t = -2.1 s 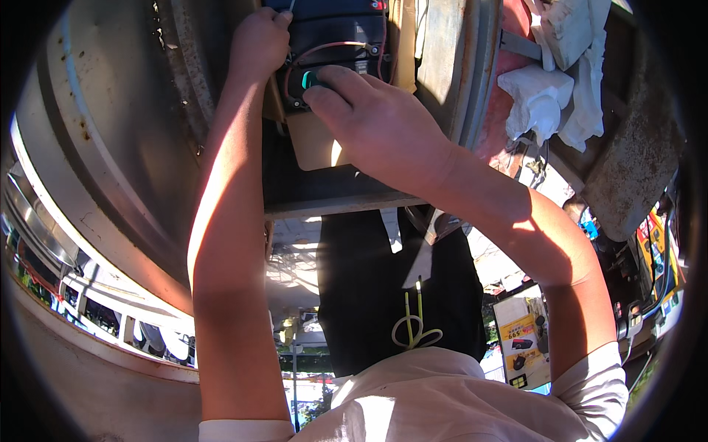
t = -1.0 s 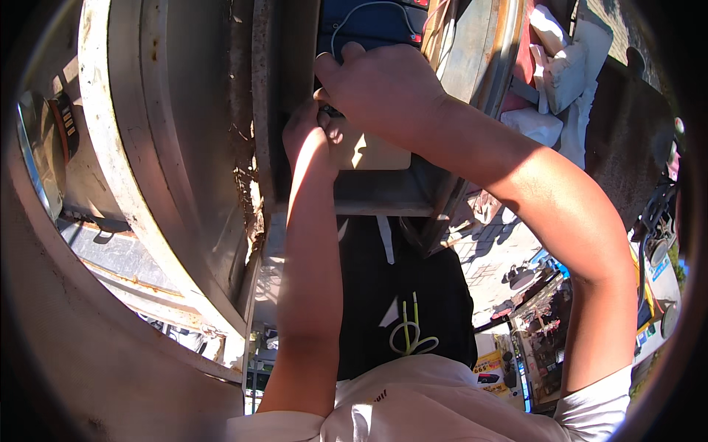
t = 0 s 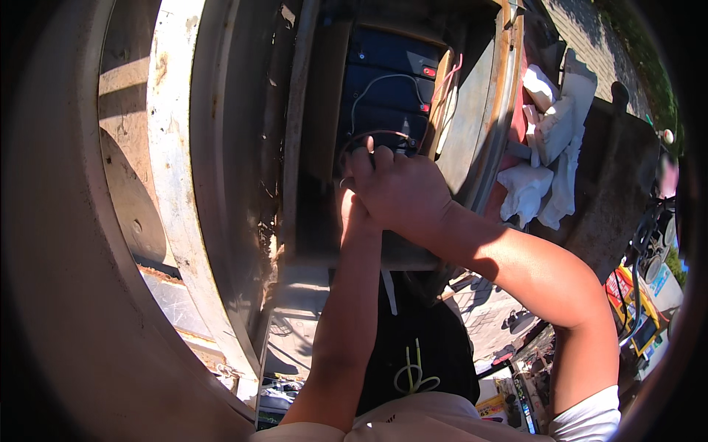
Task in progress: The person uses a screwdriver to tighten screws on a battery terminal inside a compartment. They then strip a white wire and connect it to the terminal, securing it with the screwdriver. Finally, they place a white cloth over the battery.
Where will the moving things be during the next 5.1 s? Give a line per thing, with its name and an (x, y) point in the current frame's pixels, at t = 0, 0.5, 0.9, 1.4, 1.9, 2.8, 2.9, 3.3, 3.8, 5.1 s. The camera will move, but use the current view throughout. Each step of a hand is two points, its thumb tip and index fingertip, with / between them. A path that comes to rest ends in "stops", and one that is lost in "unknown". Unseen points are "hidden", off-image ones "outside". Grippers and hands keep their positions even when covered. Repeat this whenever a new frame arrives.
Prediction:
green-handled screwdriver: hidden hidden hidden hidden hidden (495, 236) (501, 233) (494, 226) (488, 220) (511, 198)
curved white foam piece: (524, 190) (524, 190) (524, 190) (524, 190) (524, 190) (524, 190) (524, 190) (524, 190) (524, 190) (485, 102)
left hand: (362, 144)/(370, 141) (364, 141)/(373, 138) (358, 139)/(368, 136) (358, 145)/(368, 143) (345, 146)/(357, 146) (461, 258)/(448, 262) (463, 255)/(450, 260) (458, 241)/(445, 243) (505, 216)/(497, 207) (515, 193)/(512, 186)
right hand: (371, 194)/(361, 165) (365, 177)/(364, 153) (358, 181)/(358, 170) (343, 170)/(350, 166) (336, 167)/(332, 164) (486, 237)/(485, 240) (492, 231)/(491, 233) (490, 230)/(490, 230) (491, 228)/(482, 227) (501, 198)/(502, 197)

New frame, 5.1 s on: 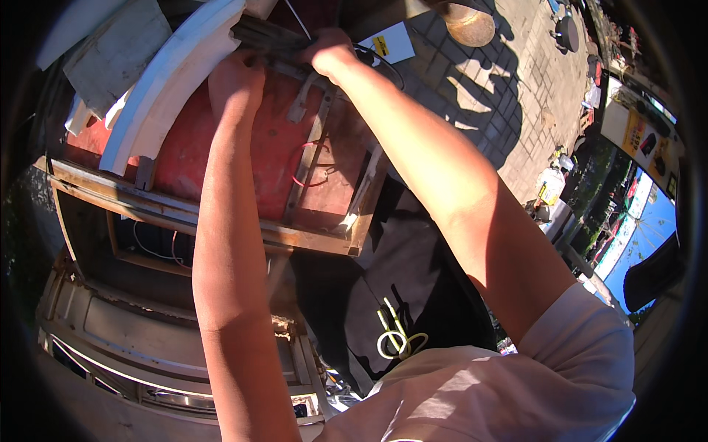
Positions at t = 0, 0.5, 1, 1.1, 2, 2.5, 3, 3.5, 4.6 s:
green-handled screwdriver: (306, 33) (340, 78) (309, 93) (323, 69) (310, 76) (315, 74) (315, 71) (442, 267) (603, 222)
small terminal screws: hidden hidden (280, 107) (269, 114) (252, 145) (243, 163) (271, 204) (400, 280) hidden
left hand: (264, 60)/(258, 59) (276, 65)/(261, 59) (265, 96)/(279, 91) (257, 100)/(271, 94) (265, 59)/(260, 53) (228, 148)/(235, 148) (252, 189)/(262, 187) (396, 261)/(407, 246) (609, 227)/(608, 231)
right hand: (295, 56)/(304, 46) (320, 90)/(322, 86) (294, 106)/(301, 97) (301, 88)/(308, 80) (325, 77)/(315, 71) (334, 83)/(316, 73) (326, 80)/(331, 72) (425, 281)/(431, 265) (599, 230)/(599, 228)

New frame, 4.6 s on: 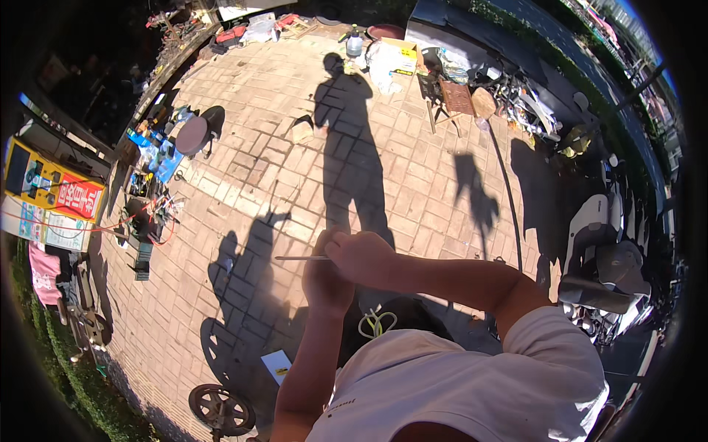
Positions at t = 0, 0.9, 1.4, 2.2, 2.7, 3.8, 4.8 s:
green-handled screwdriver: (321, 259) (406, 22) outside (427, 0) outside (236, 19) (152, 47)
left hand: (319, 250)/(333, 227) (390, 21)/(400, 18) outside (399, 14)/(406, 15) (379, 4)/(383, 8) (208, 30)/(210, 29) (146, 52)/(149, 49)
right hand: (342, 259)/(340, 249) (403, 24)/(403, 23) outside outside/(420, 1) outside/(390, 0) (235, 20)/(239, 21) (170, 10)/(171, 10)

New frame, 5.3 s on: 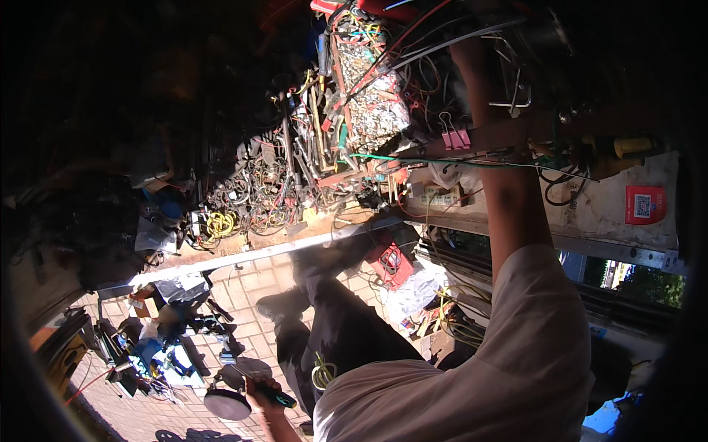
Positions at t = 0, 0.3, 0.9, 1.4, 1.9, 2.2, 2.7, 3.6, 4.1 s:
green-handled screwdriver: (263, 388) (256, 382) (258, 376) (266, 385) outside outside outside outside outside
short white jumper wire: hidden hidden hidden (429, 200) outside outside outside outside outside
left hand: (242, 375)/(256, 380) (234, 369)/(249, 376) (233, 360)/(247, 367) (240, 371)/(259, 375) outside outside outside outside outside
right hand: (447, 33)/(452, 26) (420, 60)/(421, 55) (465, 50)/(467, 53) (437, 205)/(437, 214) outside outside outside outside outside

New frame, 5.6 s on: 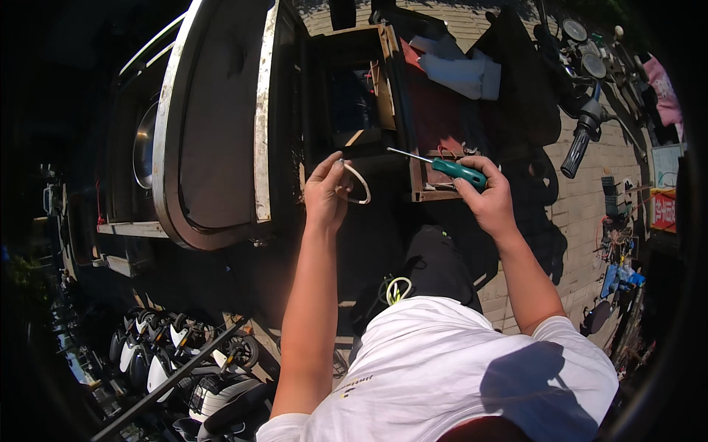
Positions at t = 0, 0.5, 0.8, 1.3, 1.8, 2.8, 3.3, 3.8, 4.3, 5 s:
green-handled screwdriver: (440, 165) (398, 69) (390, 67) (352, 81) (345, 82) (337, 81) (337, 82) (334, 86) hidden hidden
short white jumper wire: (364, 183) (362, 84) (360, 82) (348, 90) stops
left hand: (340, 162)/(341, 153) (347, 77)/(346, 76) (340, 82)/(340, 82) (334, 113)/(336, 111) (336, 112)/(339, 109) (341, 110)/(341, 108) (341, 109)/(339, 108) (343, 109)/(343, 105) stops
right hand: (459, 182)/(461, 166) (407, 74)/(411, 67) (394, 71)/(400, 65) (358, 88)/(358, 78) (347, 87)/(347, 78) (339, 85)/(339, 76) (339, 85)/(339, 77) (335, 89)/(336, 82) (337, 96)/(335, 87) (335, 100)/(332, 90)

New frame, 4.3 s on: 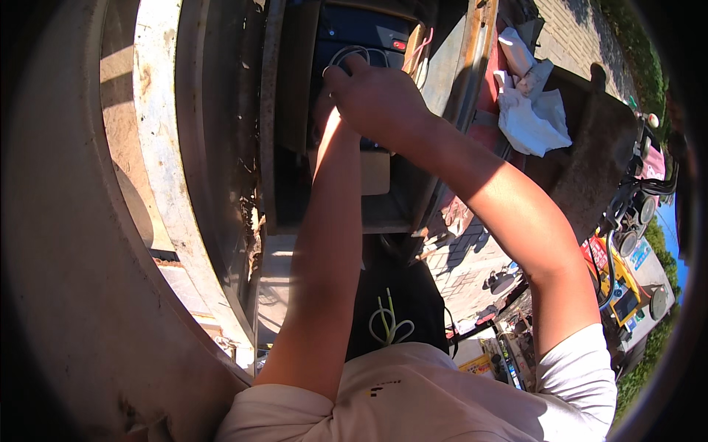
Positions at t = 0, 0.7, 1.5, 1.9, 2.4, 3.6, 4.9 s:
green-handled screwdriver: hidden hidden hidden hidden hidden (423, 163) (404, 174)
left hand: (332, 73)/(337, 65) (332, 73)/(338, 64) (336, 76)/(344, 67) (341, 72)/(350, 63) (345, 75)/(356, 66) (348, 101)/(362, 106) (377, 111)/(390, 115)
right hand: (344, 101)/(344, 76) (341, 116)/(337, 85) (358, 111)/(345, 84) (348, 103)/(350, 84) (341, 102)/(345, 89) (429, 181)/(429, 153) (391, 150)/(395, 116)

